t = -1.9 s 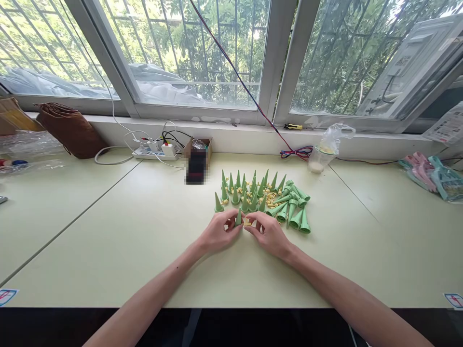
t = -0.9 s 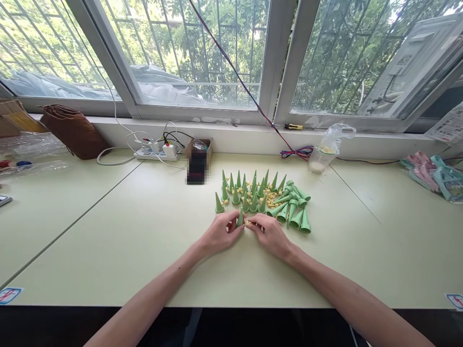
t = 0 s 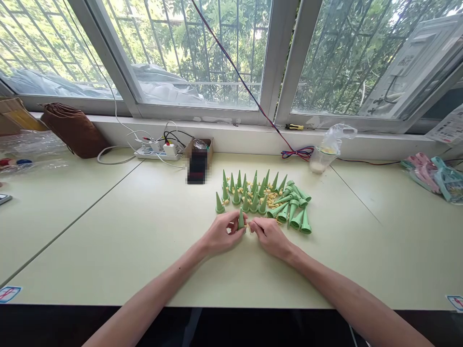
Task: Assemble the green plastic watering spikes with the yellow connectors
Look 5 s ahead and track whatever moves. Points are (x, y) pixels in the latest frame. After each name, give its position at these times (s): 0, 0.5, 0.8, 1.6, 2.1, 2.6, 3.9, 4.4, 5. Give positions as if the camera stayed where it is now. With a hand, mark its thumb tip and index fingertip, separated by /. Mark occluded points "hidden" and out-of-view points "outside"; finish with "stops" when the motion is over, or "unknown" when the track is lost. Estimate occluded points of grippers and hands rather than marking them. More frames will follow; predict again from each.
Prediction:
right hand: (251, 221)/(253, 235) (250, 220)/(253, 235) (251, 223)/(244, 222) (250, 226)/(249, 230) (249, 228)/(249, 231) (248, 228)/(250, 233) (248, 226)/(252, 235) stops

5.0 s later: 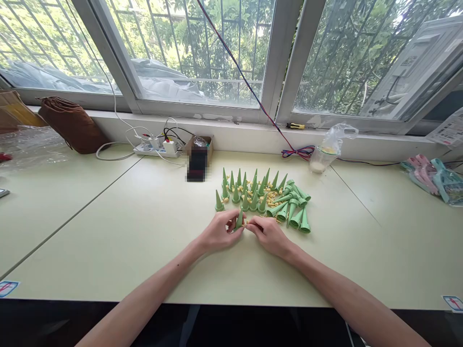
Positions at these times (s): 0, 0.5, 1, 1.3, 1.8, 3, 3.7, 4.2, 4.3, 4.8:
right hand: (247, 225)/(254, 234) (248, 224)/(249, 232) (247, 225)/(246, 225) (247, 225)/(248, 227) (247, 226)/(251, 231) (248, 225)/(253, 234) (248, 224)/(253, 234) (249, 222)/(255, 234) (249, 221)/(255, 234) (249, 222)/(246, 223)

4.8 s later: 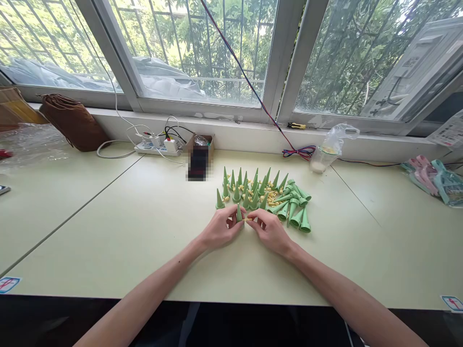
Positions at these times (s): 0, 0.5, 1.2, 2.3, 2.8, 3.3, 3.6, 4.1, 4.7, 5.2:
right hand: (249, 221)/(247, 222) (249, 221)/(249, 224) (249, 222)/(249, 226) (250, 221)/(252, 230) (250, 220)/(254, 230) (250, 219)/(255, 230) (251, 219)/(251, 229) (248, 224)/(248, 224) (249, 224)/(250, 230) (249, 223)/(250, 230)

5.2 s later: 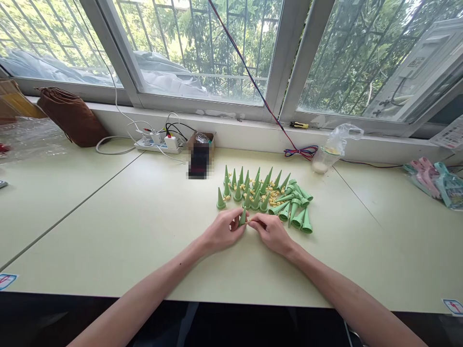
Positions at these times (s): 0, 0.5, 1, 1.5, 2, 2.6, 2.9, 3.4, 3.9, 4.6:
right hand: (250, 222)/(251, 229) (250, 220)/(252, 230) (251, 218)/(255, 231) (249, 221)/(248, 214) (250, 222)/(246, 222) (251, 222)/(251, 229) (252, 222)/(254, 232) (249, 222)/(253, 234) (246, 225)/(246, 222) (246, 226)/(246, 224)

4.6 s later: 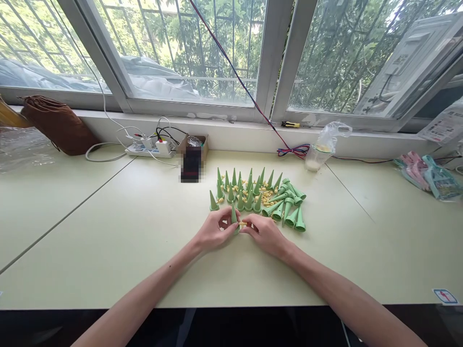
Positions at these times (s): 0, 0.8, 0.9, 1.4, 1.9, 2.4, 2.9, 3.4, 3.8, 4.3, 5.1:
right hand: (241, 229)/(241, 226) (242, 231)/(242, 230) (243, 230)/(244, 232) (241, 231)/(248, 237) (242, 227)/(243, 230) (245, 225)/(252, 234) (245, 222)/(256, 234) (243, 224)/(243, 225) (244, 224)/(247, 230) (245, 223)/(248, 231) (245, 220)/(252, 232)

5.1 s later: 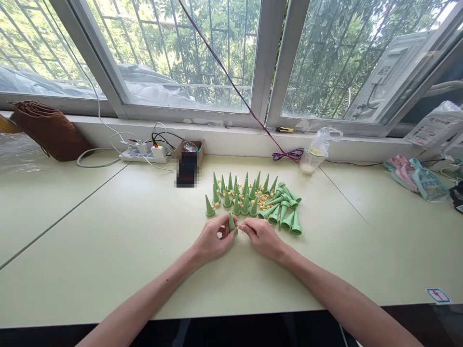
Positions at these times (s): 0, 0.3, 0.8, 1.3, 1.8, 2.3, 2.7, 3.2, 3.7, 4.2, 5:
right hand: (242, 225)/(248, 237) (240, 227)/(244, 237) (239, 229)/(240, 233) (239, 229)/(238, 232) (239, 229)/(239, 234) (240, 230)/(241, 236) (240, 230)/(247, 240) (241, 227)/(248, 240) (241, 224)/(241, 231) (241, 229)/(245, 234) (243, 226)/(251, 237)

